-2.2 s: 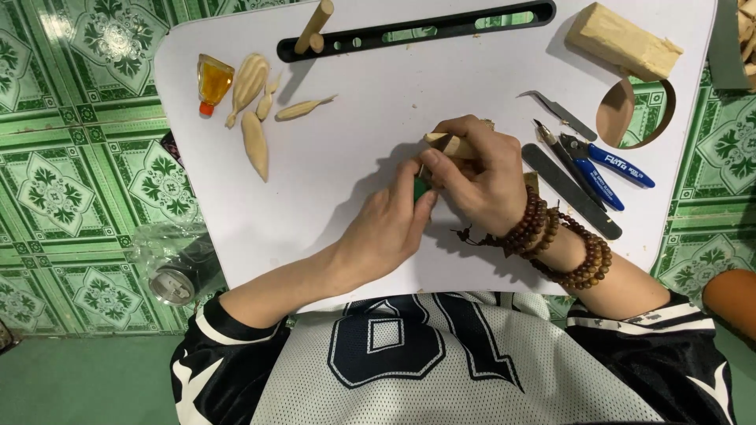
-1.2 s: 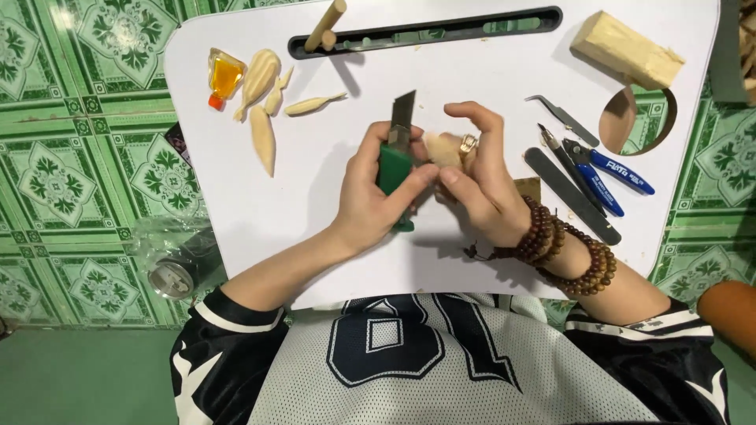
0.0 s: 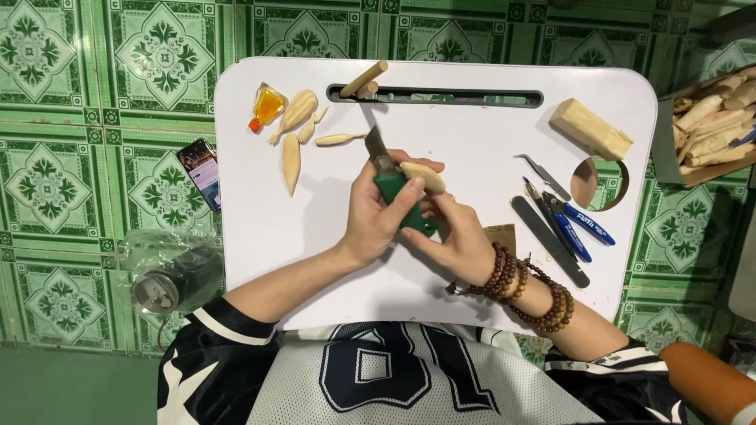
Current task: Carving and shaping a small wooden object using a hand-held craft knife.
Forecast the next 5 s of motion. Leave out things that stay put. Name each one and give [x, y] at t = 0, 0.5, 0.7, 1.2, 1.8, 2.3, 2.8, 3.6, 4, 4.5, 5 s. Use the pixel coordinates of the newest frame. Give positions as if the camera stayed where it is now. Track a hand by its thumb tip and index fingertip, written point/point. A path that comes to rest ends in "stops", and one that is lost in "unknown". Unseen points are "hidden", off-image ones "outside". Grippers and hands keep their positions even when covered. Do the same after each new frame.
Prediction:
green-handled utility knife: [393, 184] [433, 193] [451, 185] [454, 199] [453, 208] [452, 209] [447, 205] [444, 199] [457, 199] [458, 204] [450, 204]
small leaf-shaped wooden piece: [423, 177] [360, 121] [355, 121] [403, 175] [400, 180] [397, 180] [399, 180] [402, 174] [404, 166] [408, 180] [407, 183]
left hand: [421, 180]/[415, 166] [355, 122]/[375, 101] [351, 123]/[371, 105] [437, 202]/[422, 172] [434, 192]/[411, 186] [436, 190]/[416, 189] [433, 184]/[412, 187] [431, 179]/[414, 182] [435, 190]/[417, 171] [437, 194]/[420, 184] [431, 193]/[417, 188]
right hand: [398, 233]/[406, 193] [449, 218]/[438, 184] [476, 201]/[455, 187] [449, 212]/[441, 202] [448, 212]/[438, 202] [446, 214]/[438, 206] [445, 211]/[436, 208] [442, 211]/[432, 212] [445, 207]/[436, 198] [449, 204]/[443, 199] [442, 210]/[431, 204]

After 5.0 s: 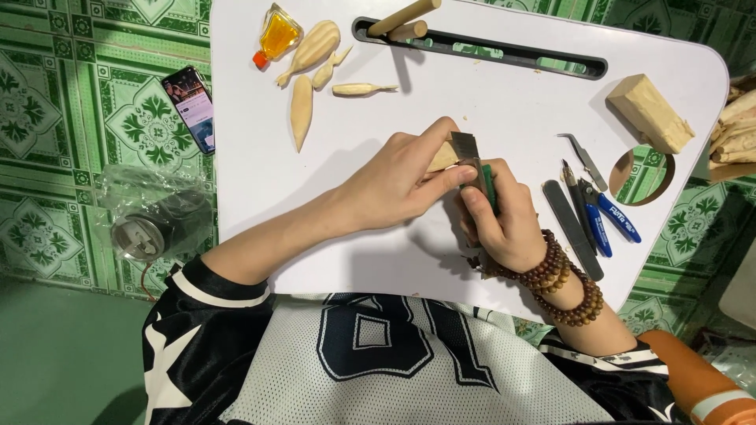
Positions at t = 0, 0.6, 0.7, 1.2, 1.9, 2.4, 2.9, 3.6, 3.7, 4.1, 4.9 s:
green-handled utility knife: [482, 183] [478, 180] [488, 181] [490, 172] [491, 171] [501, 168] [488, 172] [490, 170] [491, 169] [489, 168] [496, 162]
small leaf-shaped wooden piece: [443, 156] [442, 154] [447, 153] [450, 132] [450, 129] [449, 143] [458, 131] [455, 137] [453, 137] [448, 127] [446, 135]
left hand: [471, 171]/[454, 163] [466, 166]/[451, 162] [475, 171]/[461, 159] [464, 165]/[462, 135] [475, 168]/[472, 129] [474, 158]/[461, 149] [467, 162]/[472, 131] [466, 166]/[459, 147] [472, 163]/[458, 147] [473, 163]/[466, 129] [470, 154]/[466, 136]
right hand: [472, 189]/[460, 181] [472, 189]/[460, 185] [477, 183]/[469, 174] [475, 183]/[488, 143] [482, 179]/[496, 136] [492, 179]/[509, 137] [477, 178]/[491, 137] [489, 179]/[495, 139] [489, 177]/[498, 138] [477, 175]/[493, 138] [483, 172]/[507, 133]

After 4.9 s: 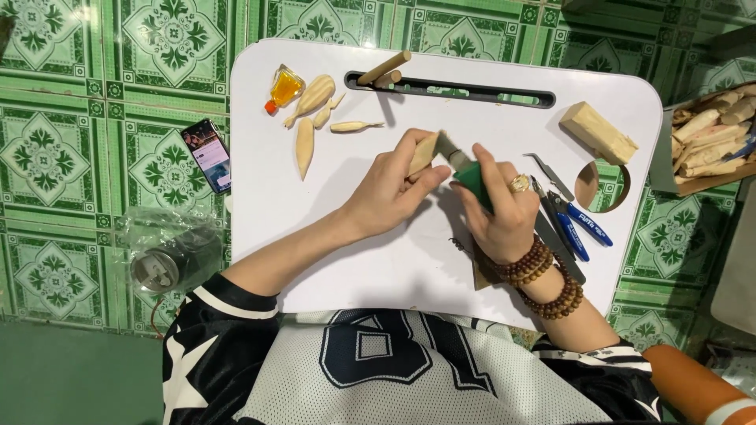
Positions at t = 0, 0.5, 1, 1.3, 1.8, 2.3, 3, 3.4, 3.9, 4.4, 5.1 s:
green-handled utility knife: [470, 177] [457, 185] [455, 185] [469, 178] [523, 170] [491, 179] [458, 180] [455, 182] [450, 179] [449, 180] [465, 182]
small leaf-shaped wooden piece: [423, 155] [439, 147] [439, 151] [439, 144] [443, 165] [436, 138] [443, 136] [443, 138] [444, 140] [426, 143] [412, 140]
left hand: [444, 169]/[440, 155] [434, 175]/[448, 138] [438, 168]/[446, 145] [434, 155]/[450, 134] [435, 152]/[446, 154] [436, 155]/[446, 136] [416, 157]/[445, 127] [422, 163]/[443, 133] [428, 154]/[442, 144] [425, 140]/[432, 145] [428, 165]/[440, 119]
right hand: [461, 186]/[476, 152] [444, 195]/[455, 162] [444, 193]/[457, 163] [459, 185]/[469, 154] [484, 169]/[488, 153] [461, 187]/[466, 155] [452, 193]/[461, 154] [451, 193]/[457, 154] [449, 190]/[460, 154] [447, 190]/[454, 154] [464, 195]/[461, 160]

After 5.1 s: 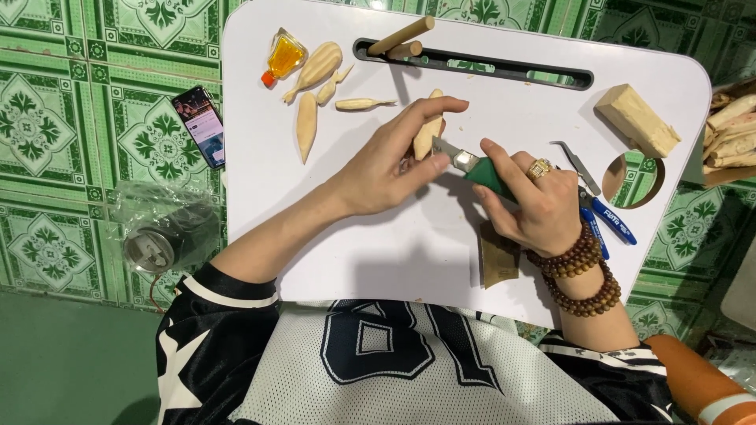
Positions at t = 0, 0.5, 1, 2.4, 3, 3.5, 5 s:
green-handled utility knife: [483, 174] [483, 179] [484, 185] [488, 178] [501, 179] [508, 166] [490, 177]
small leaf-shaped wooden piece: [429, 128] [438, 132] [439, 133] [435, 131] [435, 141] [463, 166] [453, 147]
left hand: [445, 157]/[463, 105] [454, 165]/[477, 111] [459, 178]/[476, 124] [460, 172]/[475, 106] [442, 154]/[440, 114] [461, 160]/[467, 148] [453, 158]/[471, 143]
right hand: [481, 188]/[481, 149] [483, 196]/[480, 156] [481, 200]/[481, 159] [484, 194]/[486, 156] [493, 186]/[489, 153] [483, 174]/[485, 165] [488, 180]/[479, 176]

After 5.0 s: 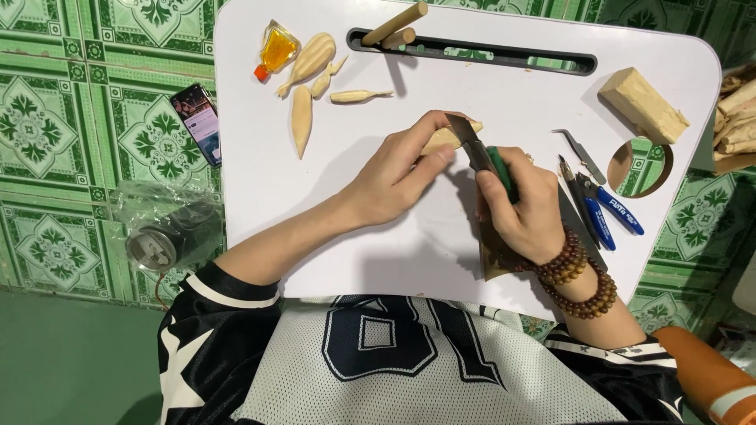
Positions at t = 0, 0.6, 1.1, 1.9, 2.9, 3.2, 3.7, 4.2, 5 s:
green-handled utility knife: [490, 168] [479, 171] [476, 172] [479, 175] [475, 177] [478, 176] [478, 176] [480, 176] [476, 181]
small leaf-shaped wooden piece: [450, 137] [431, 136] [432, 132] [438, 132] [446, 128] [448, 129] [444, 132] stops
left hand: [450, 148]/[468, 132] [465, 153]/[452, 132] [464, 152]/[457, 127] [468, 155]/[464, 114] [465, 148]/[467, 113] [467, 151]/[467, 111] [463, 148]/[468, 118] [460, 153]/[472, 120] [466, 153]/[466, 123]
right hand: [488, 170]/[479, 166] [473, 175]/[469, 163] [471, 178]/[466, 173] [475, 181]/[468, 179] [472, 181]/[463, 184] [474, 181]/[466, 181] [472, 181]/[462, 183] [477, 180]/[467, 178] [469, 183]/[462, 178]

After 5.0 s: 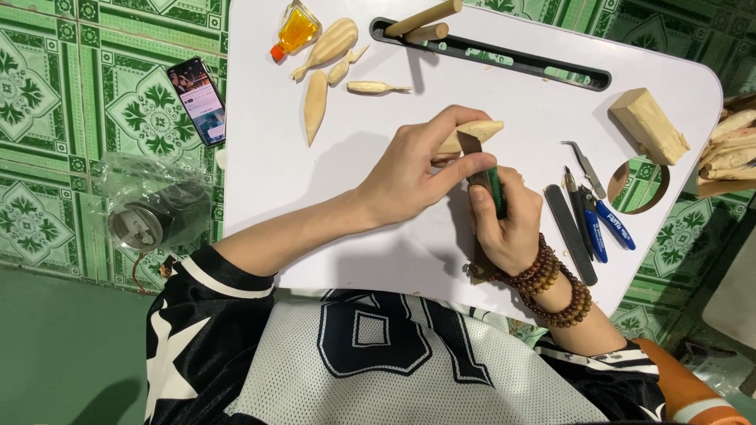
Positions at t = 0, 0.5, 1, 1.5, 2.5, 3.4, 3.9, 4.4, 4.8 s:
green-handled utility knife: [487, 184] [495, 183] [543, 146] [526, 145] [524, 147] [510, 161] [509, 156] stops
small leaf-shaped wooden piece: [467, 136] [469, 132] [456, 122] [454, 129] [458, 129] [449, 118] stops
left hand: [490, 154]/[492, 124] [492, 159]/[500, 119] [454, 107]/[478, 116] [451, 113]/[471, 125] [462, 132]/[469, 117] [445, 124]/[468, 107] [451, 129]/[471, 107] [446, 120]/[475, 104] [443, 117]/[473, 117]
right hand: [480, 185]/[473, 180] [485, 182]/[481, 178] [535, 158]/[516, 150] [518, 155]/[502, 146] [512, 156]/[506, 158] [528, 160]/[496, 149] [528, 161]/[497, 143] [525, 159]/[496, 144] [535, 159]/[496, 163]

